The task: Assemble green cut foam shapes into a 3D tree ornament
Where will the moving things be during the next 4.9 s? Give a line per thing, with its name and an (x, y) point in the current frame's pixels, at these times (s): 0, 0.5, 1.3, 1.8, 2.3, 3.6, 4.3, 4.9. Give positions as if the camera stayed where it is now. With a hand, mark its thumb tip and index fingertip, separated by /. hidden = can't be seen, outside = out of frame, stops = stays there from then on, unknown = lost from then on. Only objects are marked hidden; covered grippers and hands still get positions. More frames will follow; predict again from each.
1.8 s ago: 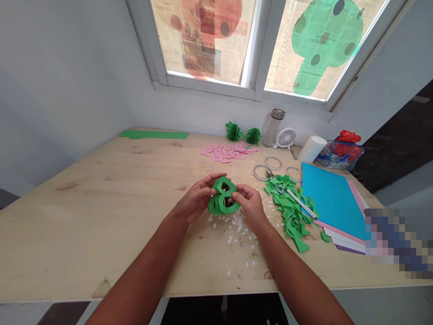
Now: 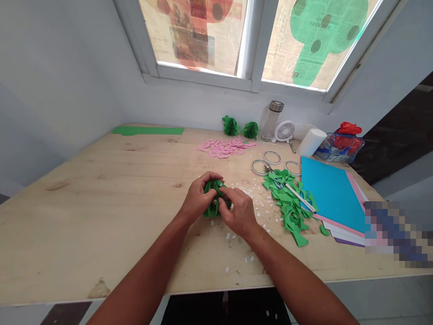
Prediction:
green foam tree ornament: (216, 200) (214, 199) (217, 200) (220, 200) (220, 201) (221, 195) (224, 184) (223, 183)
left hand: (214, 194)/(222, 182) (214, 194)/(221, 181) (217, 195)/(227, 181) (216, 193)/(221, 187) (214, 193)/(215, 197) (216, 189)/(217, 190) (217, 184)/(222, 185) (216, 185)/(221, 182)
right hand: (221, 200)/(216, 192) (218, 201)/(215, 192) (224, 198)/(221, 193) (227, 195)/(223, 192) (225, 194)/(223, 195) (229, 189)/(226, 190) (238, 186)/(229, 185) (240, 185)/(233, 180)

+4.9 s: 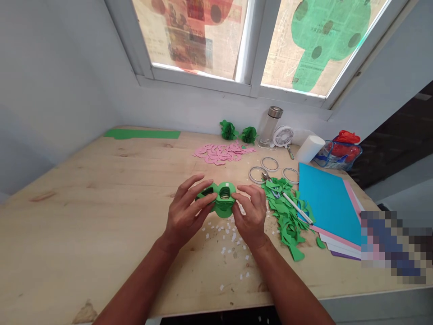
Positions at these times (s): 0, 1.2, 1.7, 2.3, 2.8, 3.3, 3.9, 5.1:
left hand: (211, 201)/(217, 198) (216, 201)/(215, 204) (215, 204)/(219, 206) (216, 205)/(221, 207) (215, 206)/(220, 209) (216, 206)/(221, 209) (209, 195)/(210, 196) (212, 199)/(214, 200)
right hand: (237, 201)/(229, 196) (238, 192)/(235, 193) (225, 203)/(223, 204) (225, 206)/(223, 206) (225, 205)/(221, 207) (227, 206)/(222, 207) (239, 199)/(233, 201) (231, 201)/(228, 190)

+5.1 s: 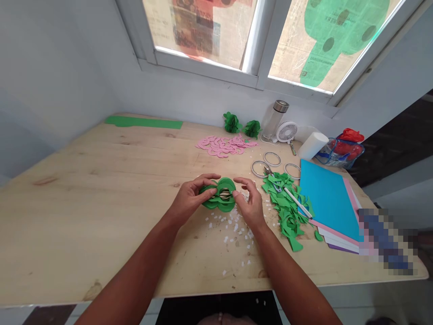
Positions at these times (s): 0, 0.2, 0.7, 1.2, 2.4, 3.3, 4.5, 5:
green foam tree ornament: (221, 195) (220, 197) (223, 206) (220, 199) stops
left hand: (218, 190)/(219, 191) (219, 192)/(220, 193) (222, 202)/(227, 197) (220, 190)/(220, 193) (222, 193)/(225, 194) stops
right hand: (235, 192)/(233, 182) (235, 193)/(232, 190) (232, 196)/(231, 198) (234, 193)/(231, 192) (230, 196)/(228, 199) stops

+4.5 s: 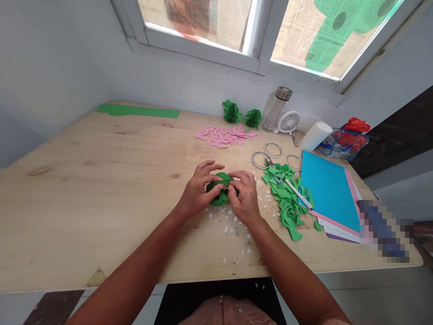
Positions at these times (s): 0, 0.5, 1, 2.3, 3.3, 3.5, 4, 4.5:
right hand: (231, 187)/(224, 189) (232, 187)/(225, 189) (230, 187)/(226, 187) (230, 186)/(226, 189) (244, 177)/(240, 181) (240, 179)/(242, 169) (232, 190)/(226, 174) (232, 188)/(232, 171)

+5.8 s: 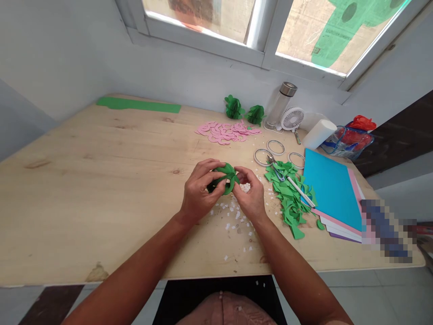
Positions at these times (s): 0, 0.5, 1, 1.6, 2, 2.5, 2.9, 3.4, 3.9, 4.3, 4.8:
right hand: (233, 182)/(233, 170) (233, 182)/(234, 170) (233, 182)/(233, 170) (233, 182)/(234, 170) (234, 182)/(233, 170) (233, 183)/(233, 171) (233, 185)/(232, 173) (234, 186)/(231, 174) (231, 182)/(238, 165) (231, 185)/(227, 180) (233, 181)/(234, 183)

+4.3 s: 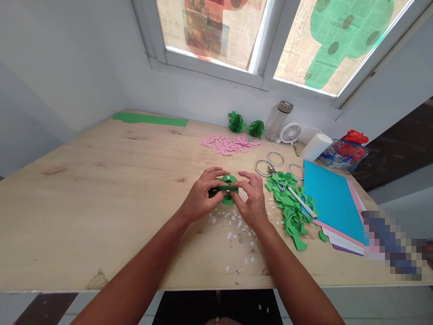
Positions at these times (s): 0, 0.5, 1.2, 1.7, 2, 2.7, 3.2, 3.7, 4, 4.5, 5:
left hand: (223, 191)/(233, 190) (221, 189)/(227, 183) (226, 194)/(227, 191) (224, 194)/(226, 190) (229, 191)/(230, 190) stops

